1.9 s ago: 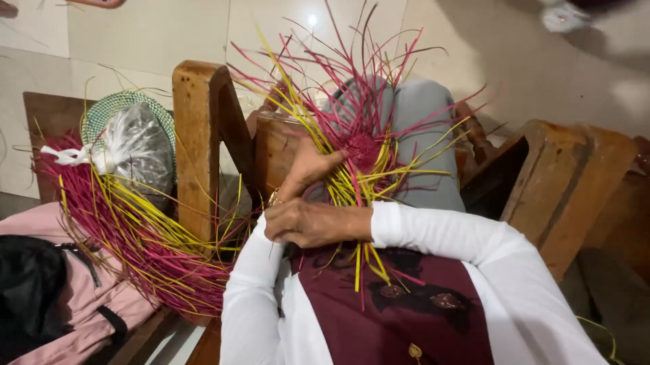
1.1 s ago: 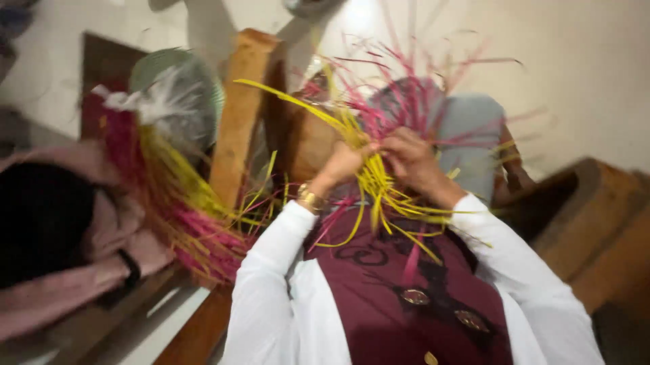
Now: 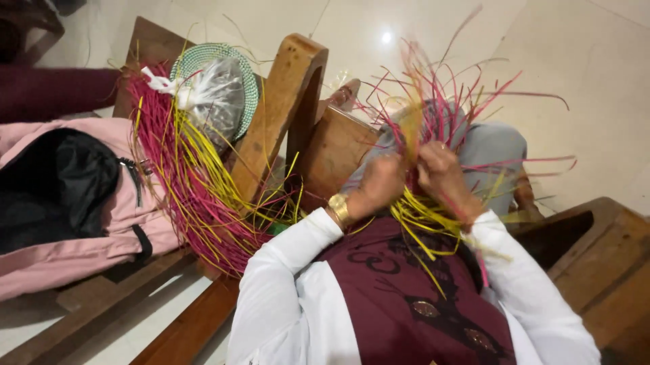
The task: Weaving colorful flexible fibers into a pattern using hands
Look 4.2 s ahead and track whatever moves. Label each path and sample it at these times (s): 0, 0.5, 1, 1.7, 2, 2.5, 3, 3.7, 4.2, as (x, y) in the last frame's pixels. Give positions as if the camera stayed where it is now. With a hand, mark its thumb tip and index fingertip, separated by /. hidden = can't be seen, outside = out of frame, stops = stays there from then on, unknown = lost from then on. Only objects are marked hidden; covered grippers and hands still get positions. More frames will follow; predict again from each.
pink and yellow woven fiber piece: (414, 174) (410, 164) (413, 164) (414, 165) (415, 172) (407, 173) (400, 171) (409, 168) (409, 165)
left hand: (401, 172)/(399, 173) (406, 155)/(398, 160) (406, 160)/(407, 156) (409, 162)/(401, 166) (391, 166)/(387, 165) (379, 167)/(377, 167) (373, 170)/(377, 171) (379, 173)/(382, 172) (381, 170)/(385, 164)
right hand: (418, 159)/(418, 161) (405, 163)/(406, 157) (414, 162)/(407, 157) (408, 196)/(396, 198) (406, 206)/(403, 206) (402, 183)/(402, 182) (395, 167)/(392, 159) (388, 172)/(389, 171) (380, 168)/(379, 161)

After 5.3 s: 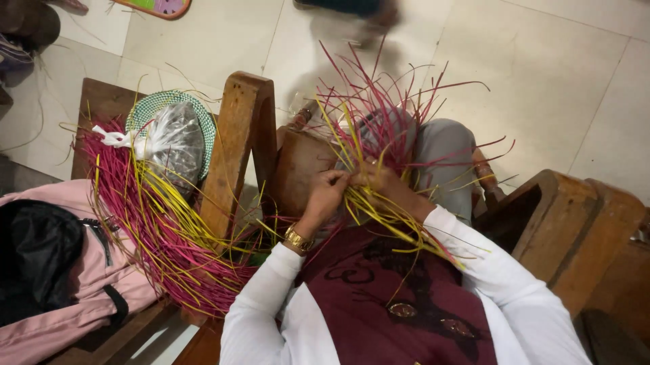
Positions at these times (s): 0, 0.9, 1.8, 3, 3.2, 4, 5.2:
left hand: (347, 178)/(353, 179) (349, 179)/(353, 180) (358, 182)/(361, 181) (358, 181)/(355, 180) (357, 182)/(355, 178) (373, 184)/(363, 175) (358, 179)/(354, 179)
right hand: (355, 185)/(349, 185) (359, 187)/(357, 187) (351, 178)/(352, 173) (367, 181)/(363, 178) (362, 180)/(364, 176) (367, 183)/(372, 181) (355, 225)/(365, 213)

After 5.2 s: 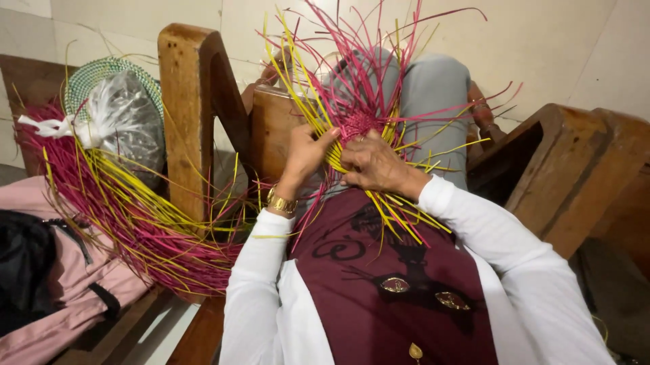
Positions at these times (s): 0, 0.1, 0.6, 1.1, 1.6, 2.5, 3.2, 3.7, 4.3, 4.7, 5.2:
left hand: (337, 132)/(333, 133) (341, 130)/(338, 131) (344, 131)/(343, 126) (347, 129)/(345, 124) (336, 125)/(339, 120) (334, 126)/(338, 126) (347, 133)/(346, 127) (355, 135)/(349, 126) (344, 128)/(344, 122) (351, 129)/(347, 129) (348, 129)/(346, 129)
right hand: (340, 185)/(349, 170) (342, 184)/(349, 169) (341, 176)/(350, 166) (350, 111)/(344, 108) (347, 112)/(340, 113) (340, 117)/(337, 116) (344, 112)/(342, 113) (340, 122)/(341, 119) (349, 109)/(346, 108) (350, 129)/(348, 127) (356, 125)/(352, 118)

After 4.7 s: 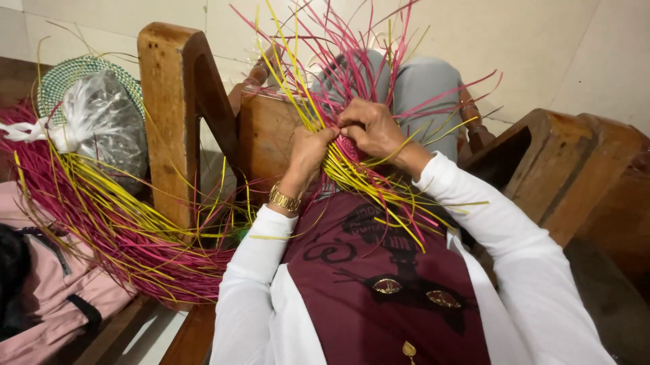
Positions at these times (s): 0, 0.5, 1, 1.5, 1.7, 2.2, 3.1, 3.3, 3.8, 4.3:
pink and yellow woven fiber piece: (349, 144) (352, 143) (352, 142) (352, 142) (352, 142) (352, 144) (354, 143) (362, 138) (363, 144) (362, 149)
right hand: (341, 130)/(339, 129) (347, 126)/(343, 119) (349, 125)/(341, 119) (347, 128)/(342, 127) (349, 127)/(344, 119) (348, 125)/(343, 121) (345, 157)/(346, 156) (361, 194)/(367, 197) (359, 124)/(355, 119) (352, 133)/(351, 129)

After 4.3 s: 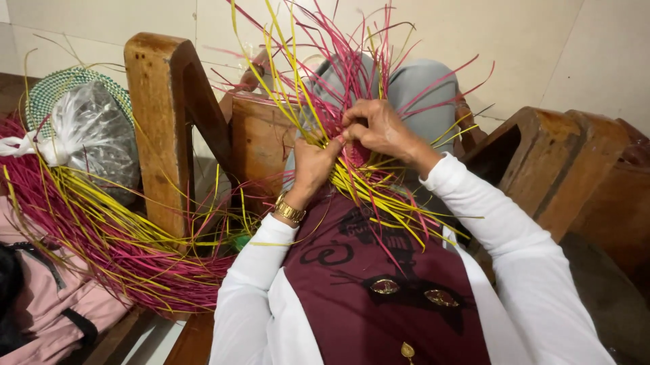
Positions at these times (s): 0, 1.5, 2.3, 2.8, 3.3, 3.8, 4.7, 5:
pink and yellow woven fiber piece: (355, 150) (357, 136) (362, 133) stops
single pink fiber strand: hidden (586, 82) (313, 186) (290, 175) (331, 166) (332, 182) (329, 71) (323, 83)
left hand: (341, 140)/(339, 135) (348, 148)/(311, 112) (316, 157)/(310, 164) (337, 173)/(346, 176) (325, 159)/(336, 161) (322, 170)/(336, 173) (209, 181)/(199, 182) (319, 116)/(320, 86)
right hand: (345, 134)/(344, 130) outside/(632, 67) (325, 208)/(329, 211) (361, 139)/(361, 145) (348, 138)/(338, 137) (334, 185)/(329, 162) (463, 7)/(456, 11) (346, 98)/(343, 99)

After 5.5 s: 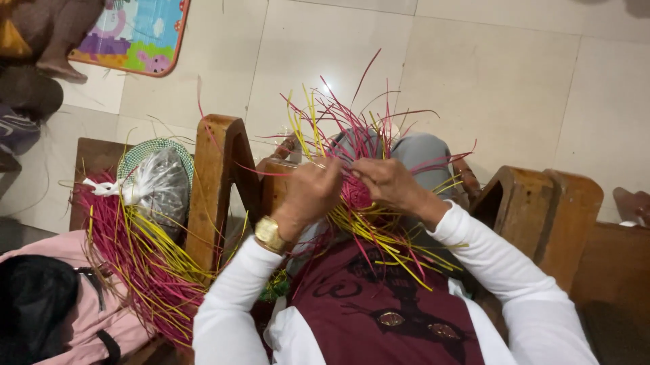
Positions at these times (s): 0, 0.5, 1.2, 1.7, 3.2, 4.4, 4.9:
pink and yellow woven fiber piece: (356, 191) (356, 191) (356, 191) (356, 191) (354, 204) stops
single pink fiber strand: (343, 165) (337, 107) (348, 23) (323, 150) hidden hidden hidden
left hand: (335, 174)/(339, 164) (204, 127)/(206, 124) (357, 130)/(358, 126) (317, 111)/(329, 115) (336, 193)/(326, 191) (346, 196)/(345, 196) (341, 195)/(343, 196)
right hand: (355, 174)/(349, 171) (446, 94)/(439, 103) (378, 136)/(377, 135) (369, 150)/(367, 150) (354, 185)/(361, 185) (349, 189)/(346, 192) (348, 198)/(351, 201)

